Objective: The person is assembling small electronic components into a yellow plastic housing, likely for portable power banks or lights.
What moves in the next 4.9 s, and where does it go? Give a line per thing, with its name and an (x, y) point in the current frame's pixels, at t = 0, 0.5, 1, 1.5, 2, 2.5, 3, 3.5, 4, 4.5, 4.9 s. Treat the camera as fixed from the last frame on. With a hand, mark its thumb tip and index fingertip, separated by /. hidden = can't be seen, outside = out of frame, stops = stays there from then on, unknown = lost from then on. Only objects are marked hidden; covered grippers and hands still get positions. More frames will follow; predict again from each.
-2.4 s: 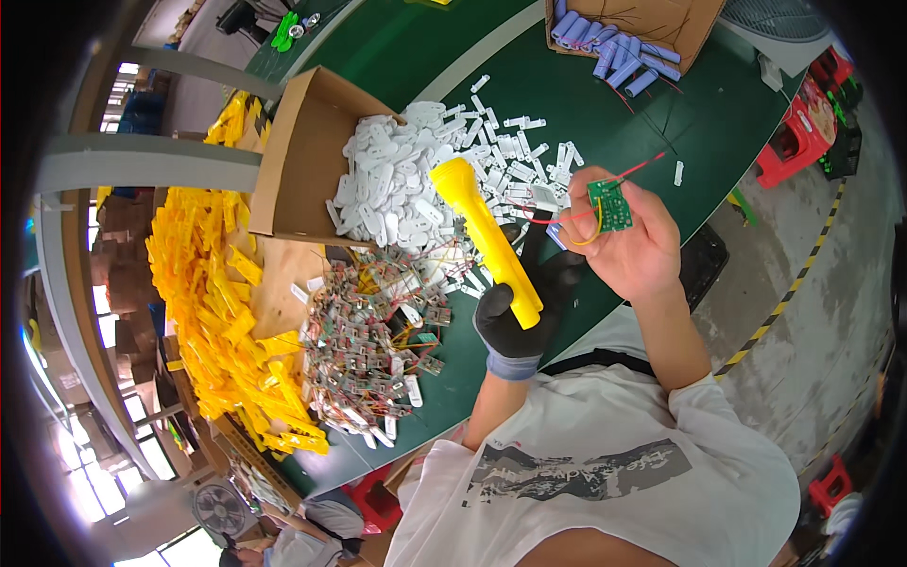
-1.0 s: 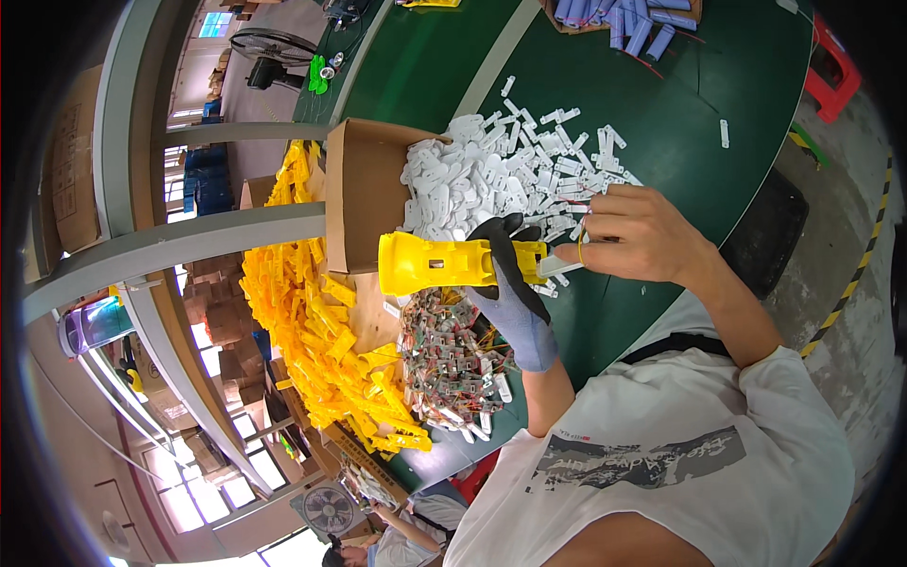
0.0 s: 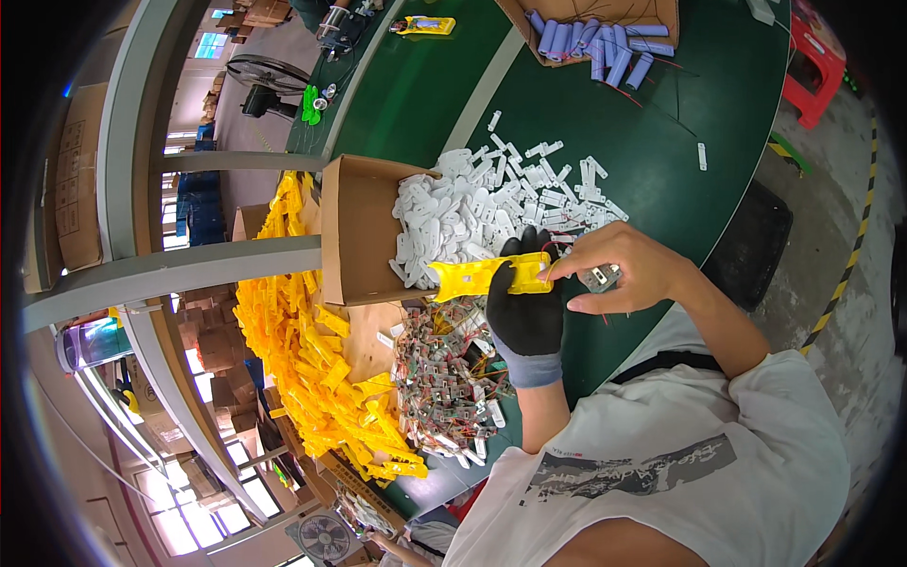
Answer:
yellow plastic housing: (485, 276) (466, 299) (470, 274) (532, 261) (431, 303) (543, 268) (553, 255) (550, 257) (555, 259) (569, 261) (567, 258)
green circuit board with wires: (599, 275) (596, 259) (594, 218) (583, 231) (585, 222) (554, 234) (549, 234) (552, 239) (553, 243) (571, 244) (560, 241)
left hand: (502, 271)/(517, 242) (501, 275)/(484, 246) (503, 272)/(463, 250) (555, 277)/(533, 250) (457, 293)/(417, 279) (559, 285)/(533, 244) (533, 257)/(549, 236) (530, 257)/(545, 239) (531, 261)/(544, 241) (541, 258)/(554, 229) (542, 255)/(550, 227)
right hand: (577, 306)/(554, 282) (570, 283)/(566, 272) (590, 233)/(584, 204) (584, 222)/(571, 210) (600, 236)/(598, 229) (570, 246)/(581, 242) (564, 233)/(558, 220) (564, 236)/(570, 230) (567, 240)/(576, 234) (579, 240)/(585, 240) (570, 236)/(580, 234)

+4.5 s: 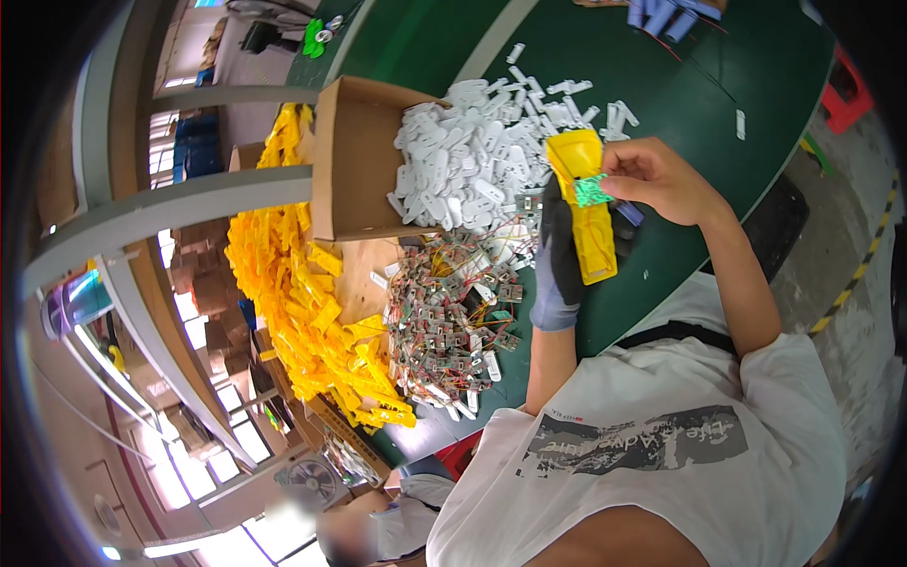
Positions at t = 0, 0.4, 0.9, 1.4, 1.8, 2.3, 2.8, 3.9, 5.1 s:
green circuit board with wires: (592, 190) (580, 185) (587, 180) (591, 180) (589, 181) (582, 185) (577, 184) (583, 193) (538, 199)
left hand: (558, 200)/(573, 172) (559, 198)/(569, 169) (571, 198)/(575, 168) (571, 196)/(583, 174) (570, 194)/(582, 174) (564, 205)/(570, 183) (566, 202)/(580, 192) (566, 203)/(583, 203) (548, 243)/(555, 211)
right hand: (601, 186)/(608, 188) (593, 181)/(602, 181) (597, 179)/(608, 177) (600, 178)/(610, 178) (599, 176)/(607, 179) (589, 175)/(605, 180) (585, 177)/(606, 188) (595, 185)/(604, 193) (616, 224)/(614, 174)

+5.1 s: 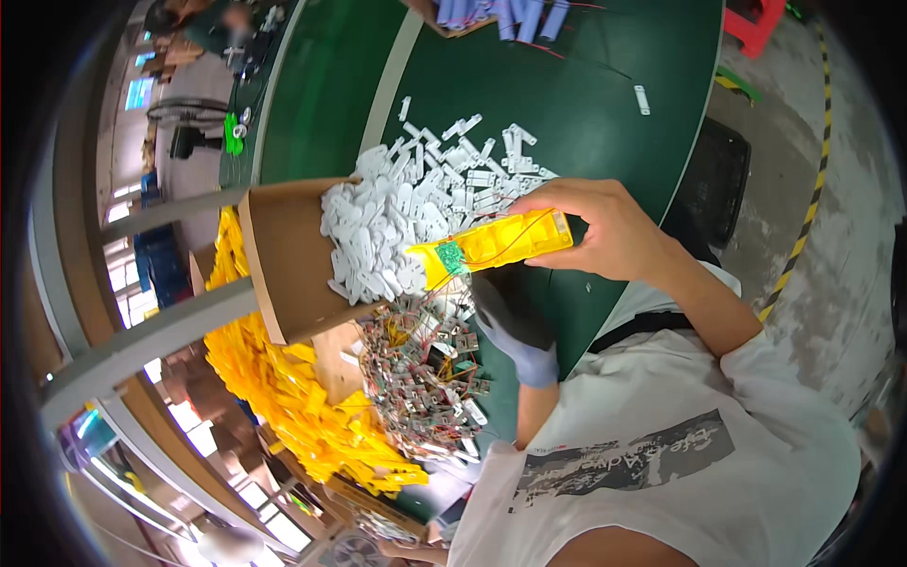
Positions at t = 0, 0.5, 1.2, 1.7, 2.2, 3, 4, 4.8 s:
yellow plastic housing: (492, 245) (544, 257) (574, 260) (587, 255) (592, 252) (607, 246) (606, 260) (604, 262)
purple battery with wires: (537, 231) (537, 231) (537, 231) (537, 231) (537, 231) (522, 226) (511, 214) (511, 188)
small white plastic strip: (642, 99) (642, 99) (642, 105) (650, 124) (627, 216) hidden (624, 243) (627, 240)
left hand: (481, 290)/(481, 255) (536, 285)/(528, 268) (558, 282)/(556, 277) (576, 279)/(563, 264) (590, 279)/(574, 266) (607, 277)/(591, 261) (609, 288)/(593, 271) (604, 288)/(587, 272)
right hand: (537, 255)/(519, 209) (574, 273)/(544, 231) (640, 116)/(637, 96) (656, 118)/(654, 109) (650, 227)/(641, 223) (557, 219)/(568, 202) (544, 212)/(535, 182) (558, 166)/(554, 130)

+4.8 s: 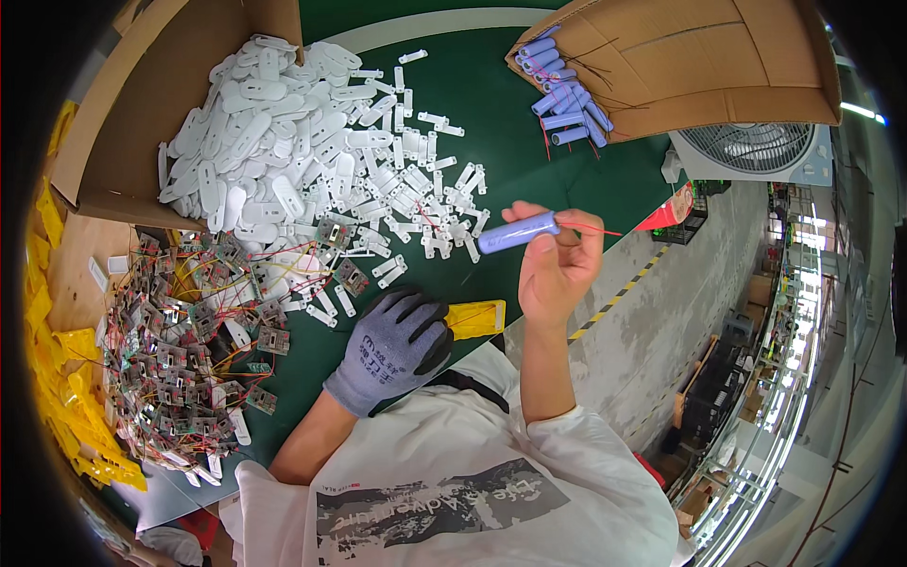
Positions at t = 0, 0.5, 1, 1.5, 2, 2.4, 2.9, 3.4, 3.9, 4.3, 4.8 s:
yellow plastic housing: (459, 322) (457, 321) (457, 321) (456, 319) (458, 318) (449, 306) (450, 304) (447, 303) (434, 304) (419, 309) (406, 309)
green circuit board with wires: hidden hidden hidden hidden hidden hidden hidden hidden hidden (403, 321) (379, 322)
purple battery with wires: (517, 232) (582, 229) (561, 230) (569, 236) (567, 240) (548, 261) (486, 301) (489, 308) (452, 310) (442, 307) (417, 305)
small white plastic strip: (500, 316) (498, 315) (499, 314) (499, 314) (499, 311) (494, 294) hidden hidden hidden hidden (453, 292)
left hand: (443, 344)/(442, 324) (439, 340)/(439, 328) (441, 341)/(441, 324) (435, 337)/(437, 323) (439, 337)/(439, 321) (430, 328)/(431, 310) (434, 324)/(433, 307) (430, 328)/(432, 310) (417, 330)/(425, 309) (399, 329)/(411, 311) (413, 359)/(421, 318)
right hand: (532, 238)/(555, 214) (610, 226)/(609, 213) (564, 230)/(592, 217) (553, 230)/(573, 227) (546, 231)/(563, 232) (533, 264)/(547, 249) (476, 305)/(484, 289) (482, 316)/(488, 296) (458, 318)/(465, 309) (443, 324)/(448, 315) (689, 480)/(705, 484)

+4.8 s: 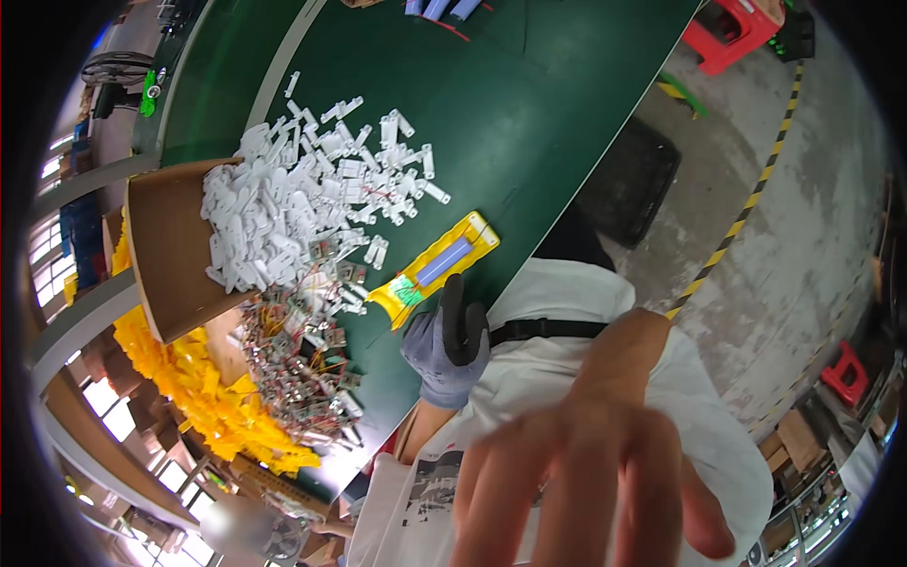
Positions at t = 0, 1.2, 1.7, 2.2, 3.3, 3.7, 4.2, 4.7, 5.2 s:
yellow plastic housing: (432, 269) (432, 262) (439, 255) (436, 262) (394, 261) (415, 268) (417, 261) (377, 277) (409, 269)
green circuit board with wires: (405, 292) (406, 277) (415, 265) (421, 259) (396, 260) (418, 266) (417, 255) (376, 280) (405, 262)
purple battery with wires: (444, 261) (447, 262) (457, 257) (461, 271) hidden hidden (414, 281) (385, 311) (440, 307)
small white plastic strip: (483, 230) (500, 232) (512, 237) hidden hidden hidden hidden hidden hidden
white oval plastic plate: hidden hidden hidden hidden hidden (335, 144) (428, 149) (442, 247) (455, 227)
left hand: (469, 312)/(442, 275) (505, 264)/(469, 215) (507, 261)/(485, 222) (516, 289)/(494, 259) (433, 294)/(373, 267) (435, 298)/(395, 268) (438, 287)/(386, 253) (415, 289)/(348, 273) (427, 260)/(377, 234)
right hand: outside (717, 532)/outside outside (513, 542)/(391, 508) (417, 87)/(410, 80) (334, 154)/(336, 141) (423, 170)/(416, 153) (453, 223)/(441, 215) (472, 239)/(438, 211)

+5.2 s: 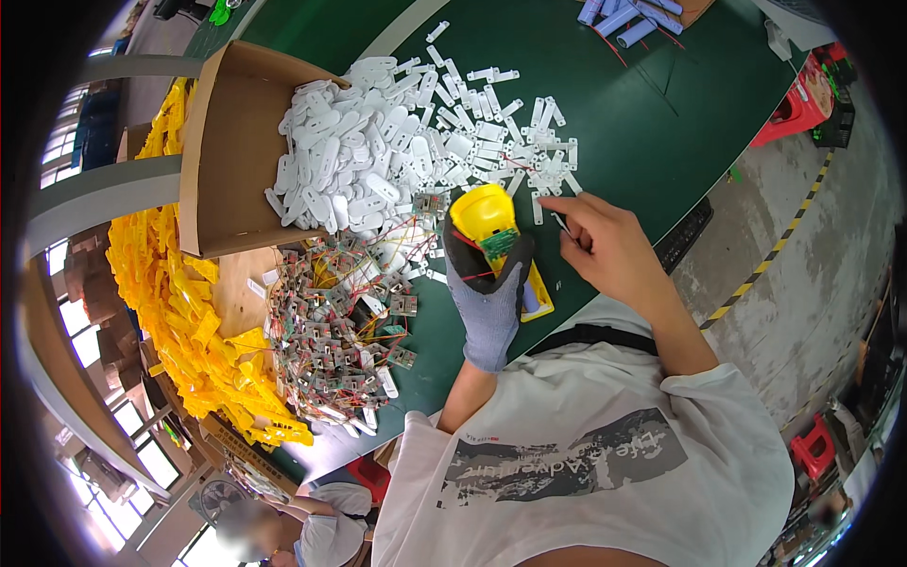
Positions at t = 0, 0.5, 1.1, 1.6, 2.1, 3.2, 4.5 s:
yellow plastic housing: (503, 252) (519, 252) (519, 254) (516, 258) (517, 252) (404, 30) outside
green circuit board with wires: (500, 245) (518, 235) (521, 240) (514, 242) (519, 235) (349, 13) outside
purple battery with wires: (527, 296) (534, 284) (531, 288) (530, 294) (535, 293) (421, 56) outside
white oval plastic plate: (560, 223) (566, 244) (559, 244) (528, 235) (526, 234) hidden hidden
left hand: (526, 248)/(474, 210) (508, 235)/(462, 199) (508, 242)/(496, 208) (502, 245)/(490, 230) (509, 242)/(497, 226) outside outside
right hand: (570, 238)/(551, 203) (553, 246)/(568, 226) (546, 257)/(559, 244) (526, 262)/(519, 215) (527, 255)/(513, 213) (545, 230)/(543, 185) (521, 246)/(513, 229)

